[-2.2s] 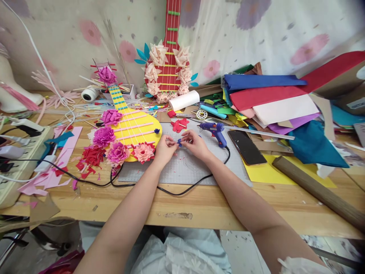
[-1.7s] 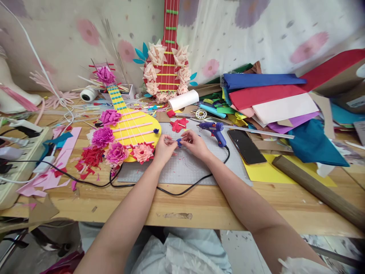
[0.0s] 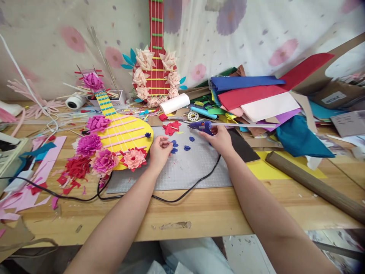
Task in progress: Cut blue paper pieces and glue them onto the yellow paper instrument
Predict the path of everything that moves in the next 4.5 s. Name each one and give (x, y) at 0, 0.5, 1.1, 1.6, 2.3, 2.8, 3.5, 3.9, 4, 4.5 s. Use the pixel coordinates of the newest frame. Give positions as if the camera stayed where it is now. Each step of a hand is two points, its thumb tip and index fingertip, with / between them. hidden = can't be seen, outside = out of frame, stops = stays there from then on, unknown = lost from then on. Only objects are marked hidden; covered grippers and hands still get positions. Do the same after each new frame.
blue hot glue gun: (205, 127) (203, 132) (198, 137) (198, 137) (199, 135) (205, 128) stops
small blue paper petal: (173, 142) (172, 142) (172, 144) (173, 143) (173, 144) (174, 143) (179, 147) (182, 148) (182, 148) (160, 129)
left hand: (174, 144)/(168, 140) (172, 144)/(165, 141) (172, 145)/(166, 142) (172, 145)/(166, 142) (175, 146)/(168, 143) (174, 144)/(168, 142) (178, 152)/(180, 140) (178, 153)/(182, 141) (176, 152)/(181, 140) (138, 126)/(143, 120)
right hand: (200, 133)/(209, 131) (198, 138)/(199, 140) (192, 144)/(197, 146) (192, 145)/(196, 146) (193, 141)/(197, 145) (198, 133)/(204, 134) (185, 149)/(184, 145) (186, 149)/(183, 147) (185, 147)/(186, 145) (161, 127)/(169, 126)

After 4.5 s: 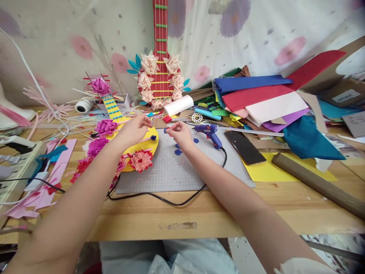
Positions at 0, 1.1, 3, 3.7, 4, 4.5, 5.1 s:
small blue paper petal: (165, 131) (156, 136) stops
left hand: (144, 129)/(149, 123) (145, 139)/(152, 135) (143, 132)/(143, 118) (175, 152)/(176, 145) (173, 152)/(172, 144) (174, 146)/(170, 143) (177, 149)/(176, 148)
right hand: (166, 129)/(174, 128) (157, 136)/(162, 135) (169, 135)/(169, 128) (187, 149)/(184, 146) (184, 150)/(178, 147) (185, 147)/(180, 145) (205, 138)/(217, 142)

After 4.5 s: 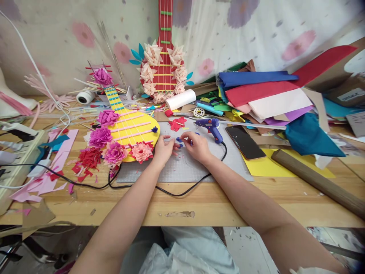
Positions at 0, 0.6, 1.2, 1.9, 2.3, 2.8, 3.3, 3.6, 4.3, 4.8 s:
blue hot glue gun: (210, 124) (210, 124) (211, 126) (200, 135) (200, 135) (199, 135) (217, 121) (209, 126) stops
small blue paper petal: (178, 140) (178, 140) (177, 139) (177, 140) (177, 140) (177, 140) (178, 140) (179, 139) (176, 136) (178, 131)
left hand: (174, 138)/(170, 136) (177, 142)/(176, 141) (175, 141)/(174, 140) (176, 141)/(175, 141) (176, 142)/(175, 142) (177, 142)/(175, 142) (177, 142)/(176, 141) (180, 140)/(177, 140) (175, 139)/(175, 136) (177, 137)/(176, 134)
right hand: (185, 140)/(180, 139) (206, 132)/(218, 137) (205, 132)/(204, 136) (195, 143)/(203, 146) (195, 142)/(203, 147) (194, 141)/(202, 146) (209, 124)/(208, 132) (201, 130)/(208, 132) (175, 139)/(178, 138) (176, 130)/(179, 131)

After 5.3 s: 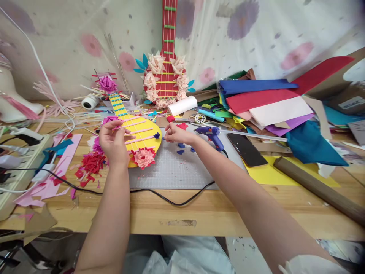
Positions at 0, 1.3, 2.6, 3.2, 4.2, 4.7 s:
left hand: (126, 127)/(120, 125) (136, 121)/(133, 113) (148, 119)/(146, 112) (182, 152)/(180, 148) (178, 151)/(178, 148) (181, 151)/(182, 149)
right hand: (166, 139)/(166, 131) (166, 139)/(165, 131) (170, 130)/(172, 123) (198, 148)/(197, 150) (186, 151)/(183, 147) (186, 150)/(182, 145)

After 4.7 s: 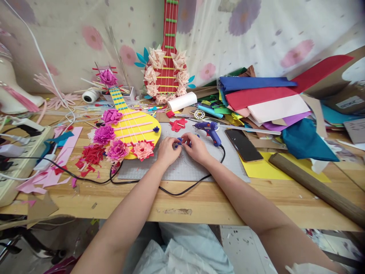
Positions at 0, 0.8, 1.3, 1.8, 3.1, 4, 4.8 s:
blue hot glue gun: (209, 127) (209, 127) (209, 127) (203, 135) (201, 136) (208, 126) (208, 126)
small blue paper petal: (179, 142) (179, 139) (178, 139) (177, 139) (178, 139) (162, 120) (154, 131)
left hand: (179, 146)/(180, 143) (178, 142)/(178, 141) (176, 140)/(176, 140) (176, 140)/(176, 139) (176, 141)/(177, 140) (163, 121)/(161, 120) (151, 135)/(146, 129)
right hand: (185, 144)/(181, 140) (191, 138)/(191, 137) (202, 134)/(209, 134) (197, 142)/(200, 143) (196, 142)/(198, 144) (202, 132)/(208, 130) (202, 133)/(208, 130)

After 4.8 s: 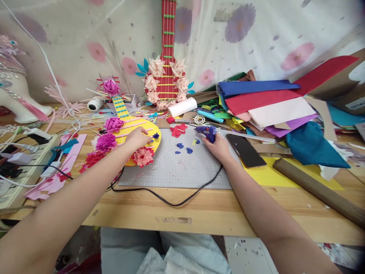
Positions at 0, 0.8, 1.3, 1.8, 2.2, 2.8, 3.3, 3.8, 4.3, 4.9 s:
small blue paper petal: (177, 152) (177, 152) (177, 152) (177, 152) (177, 152) (177, 152) (178, 153) (180, 145) (178, 145) (183, 144)
left hand: (151, 141)/(147, 136) (152, 140)/(149, 136) (154, 139)/(149, 136) (154, 140)/(149, 131) (154, 139)/(149, 130) (170, 124)/(168, 119) (179, 154)/(180, 152) (181, 147)/(177, 145) (175, 142)/(172, 141) (182, 143)/(179, 143)
right hand: (203, 138)/(209, 135) (203, 139)/(208, 136) (204, 139)/(208, 136) (204, 139)/(208, 136) (204, 138)/(208, 136) (204, 139)/(208, 135) (205, 138)/(208, 136) (209, 142)/(217, 141) (186, 147)/(187, 146) (184, 145)/(190, 141)

